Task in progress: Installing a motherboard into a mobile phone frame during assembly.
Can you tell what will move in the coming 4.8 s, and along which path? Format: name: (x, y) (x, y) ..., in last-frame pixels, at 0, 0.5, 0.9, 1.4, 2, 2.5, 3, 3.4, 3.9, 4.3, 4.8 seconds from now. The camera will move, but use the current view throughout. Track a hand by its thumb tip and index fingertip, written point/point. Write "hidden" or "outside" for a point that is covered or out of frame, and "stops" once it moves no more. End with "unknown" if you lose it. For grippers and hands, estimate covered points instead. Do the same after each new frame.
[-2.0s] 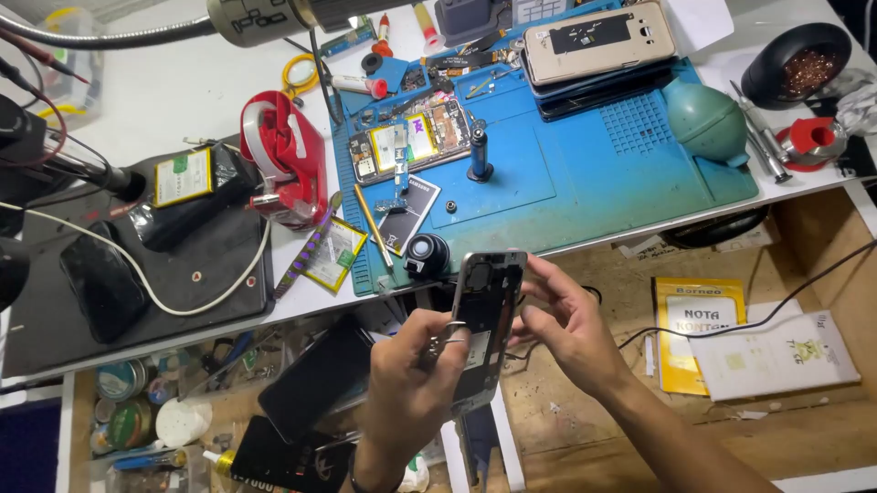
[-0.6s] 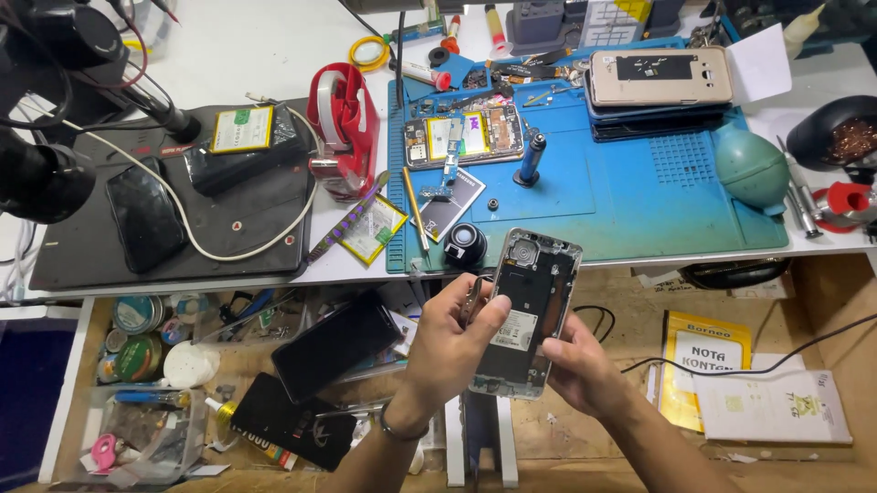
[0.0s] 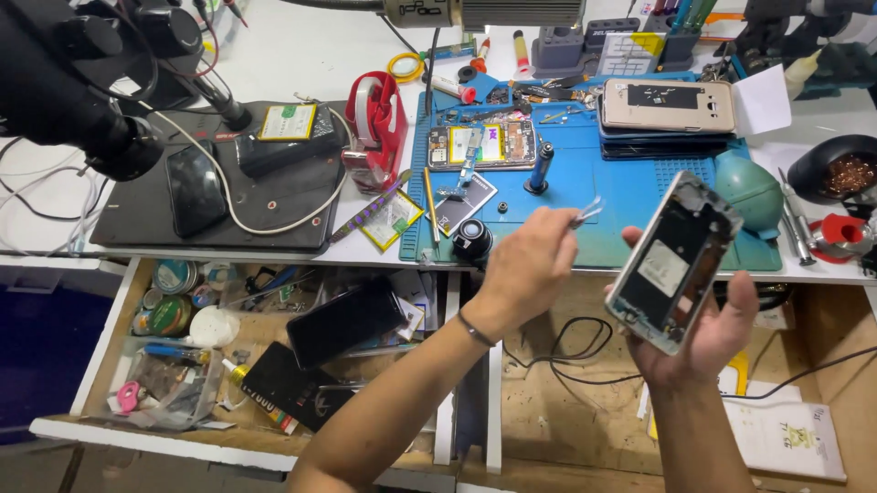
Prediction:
silver phone frame: (673, 262) (671, 262) (626, 271) (596, 276) (594, 277) (595, 278) (584, 275) (566, 277) stops
curved metal tweezers: (584, 214) (605, 238) (629, 223) stops
blue phone motherboard: (466, 170) (466, 170) (466, 170) (466, 170) (474, 148) (465, 142) (508, 180) (585, 276) stops
left hand: (570, 233)/(578, 229) (572, 258)/(581, 247) (371, 240)/(407, 209) (377, 225)/(401, 202) (481, 162)/(456, 172) (460, 163)/(451, 161) (481, 234)/(484, 210) (561, 343)/(553, 319) (563, 344)/(554, 317) (567, 334)/(562, 310) (574, 338)/(561, 311)
right hand: (744, 273)/(677, 208) (744, 274)/(660, 220) (686, 271)/(627, 223) (654, 270)/(592, 235) (646, 267)/(591, 234) (654, 271)/(582, 240) (641, 277)/(571, 240) (590, 298)/(543, 250) (592, 298)/(543, 252) (585, 303)/(551, 251) (578, 299)/(539, 260)

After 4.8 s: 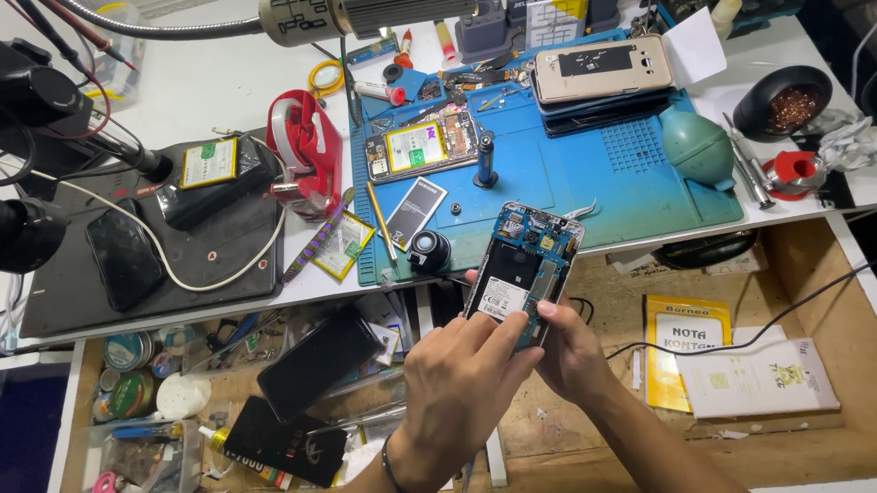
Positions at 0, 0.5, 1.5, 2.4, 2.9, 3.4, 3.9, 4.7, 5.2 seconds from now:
silver phone frame: (522, 281) (527, 282) (519, 289) (485, 338) (484, 343) (481, 343) (482, 341) (465, 344) (462, 346)
blue phone motherboard: (544, 274) (551, 277) (545, 281) (504, 315) (501, 317) (498, 318) (500, 317) (482, 320) (481, 323)
left hand: (540, 346)/(522, 320) (466, 364)/(459, 325) (482, 366)/(480, 333) (451, 298)/(444, 262) (448, 305)/(439, 264) (447, 309)/(435, 273) (444, 306)/(437, 268) (479, 311)/(450, 250) (478, 310)/(459, 267)
right hand: (539, 302)/(493, 265) (551, 292)/(503, 252) (540, 295)/(491, 263) (511, 334)/(468, 327) (512, 326)/(471, 332) (503, 332)/(460, 327) (503, 322)/(460, 326) (484, 333)/(455, 324) (499, 335)/(458, 335)

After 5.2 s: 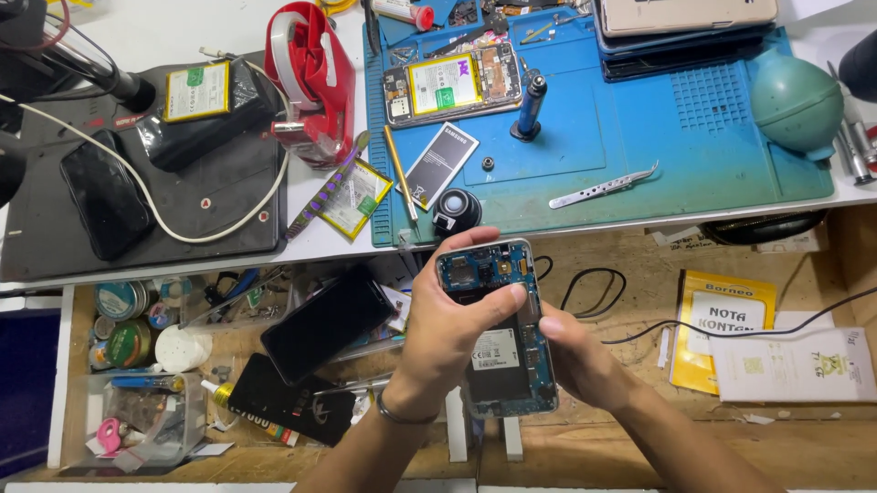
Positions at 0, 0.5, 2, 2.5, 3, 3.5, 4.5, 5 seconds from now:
silver phone frame: (496, 327) (482, 318) (492, 332) (488, 319) (475, 310) stops
blue phone motherboard: (525, 307) (508, 297) (521, 312) (514, 300) (500, 289) stops
left hand: (521, 290)/(498, 235) (507, 284)/(473, 220) (523, 298)/(501, 236) (508, 282)/(486, 227) (492, 273)/(468, 223) stops
right hand: (540, 318)/(488, 311) (527, 332)/(474, 315) (528, 320)/(515, 352) (531, 313)/(507, 307) (530, 327)/(514, 269) (532, 326)/(513, 270) (542, 331)/(517, 271) (545, 320)/(510, 270)

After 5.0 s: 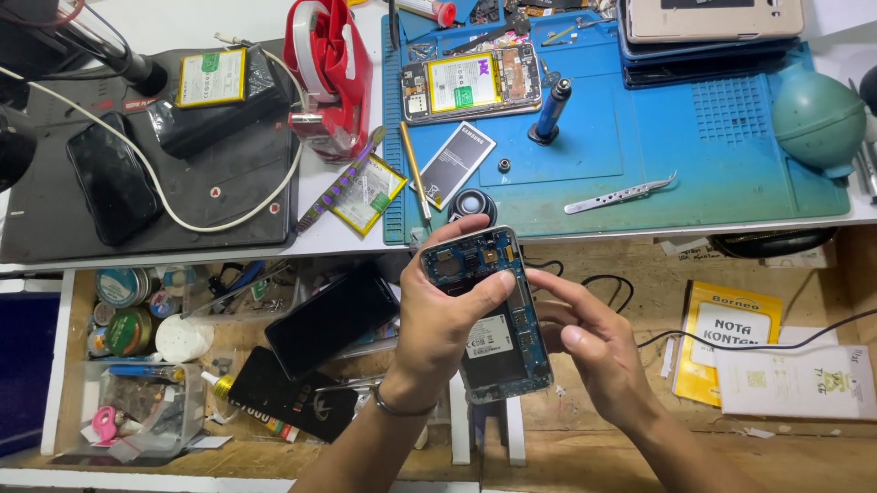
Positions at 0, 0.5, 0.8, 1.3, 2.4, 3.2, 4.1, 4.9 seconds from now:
silver phone frame: (488, 314) (505, 344) (502, 340) (513, 342) (533, 334) (524, 341) (517, 345) (536, 305)
blue phone motherboard: (515, 293) (537, 324) (534, 324) (544, 324) (566, 317) (554, 325) (548, 326) (572, 295)
left hand: (510, 276)/(489, 223) (539, 307)/(525, 241) (536, 306)/(525, 242) (544, 308)/(535, 246) (499, 272)/(511, 240) (546, 311)/(524, 263) (542, 305)/(512, 271) (558, 318)/(529, 244)
right hand: (564, 326)/(528, 274) (563, 314)/(553, 315) (552, 325)/(549, 318) (545, 327)/(536, 281) (563, 308)/(539, 272) (549, 317)/(525, 291) (542, 327)/(516, 297) (567, 297)/(553, 272)

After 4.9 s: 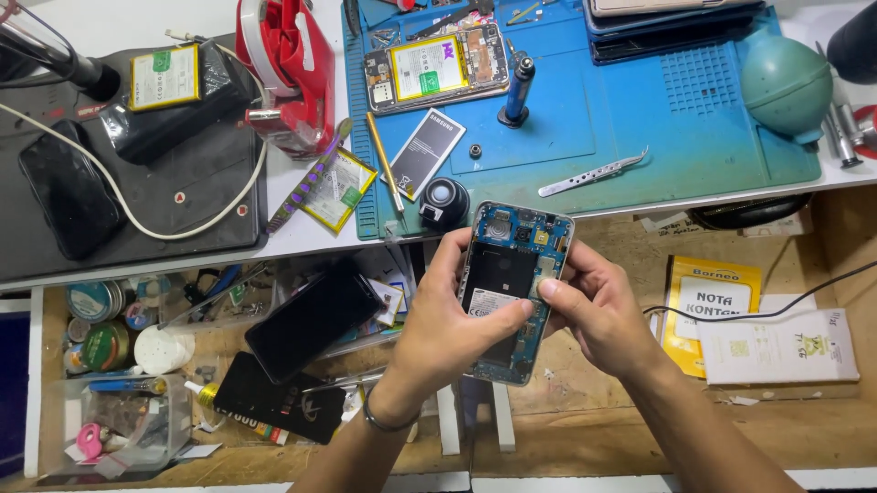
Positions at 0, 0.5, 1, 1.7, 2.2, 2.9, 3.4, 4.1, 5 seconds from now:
silver phone frame: (510, 292) (498, 309) (495, 322) (473, 310) (485, 324) stops
blue phone motherboard: (544, 279) (532, 293) (531, 305) (505, 287) (519, 304) stops
left hand: (530, 304)/(499, 230) (532, 304)/(502, 237) (532, 305)/(513, 251) (500, 286)/(482, 240) (513, 308)/(501, 256) (515, 312)/(505, 262) stops
right hand: (540, 282)/(526, 257) (532, 296)/(510, 267) (533, 308)/(501, 272) (541, 291)/(529, 277) (546, 301)/(533, 302) (547, 302)/(546, 308) (544, 300)/(543, 308) (546, 301)/(550, 309) (547, 302)/(551, 308)

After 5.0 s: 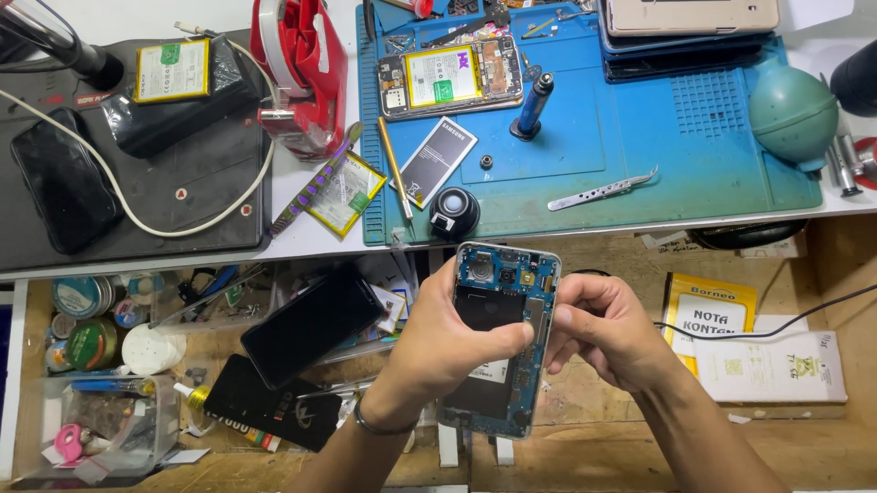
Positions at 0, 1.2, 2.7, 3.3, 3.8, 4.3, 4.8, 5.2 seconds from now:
right hand: (557, 315)/(559, 321) (558, 317)/(560, 323) (558, 318)/(560, 324) (558, 319)/(560, 325) (549, 320)/(525, 299) (539, 313)/(523, 307) (542, 321)/(519, 287) (540, 327)/(516, 292)

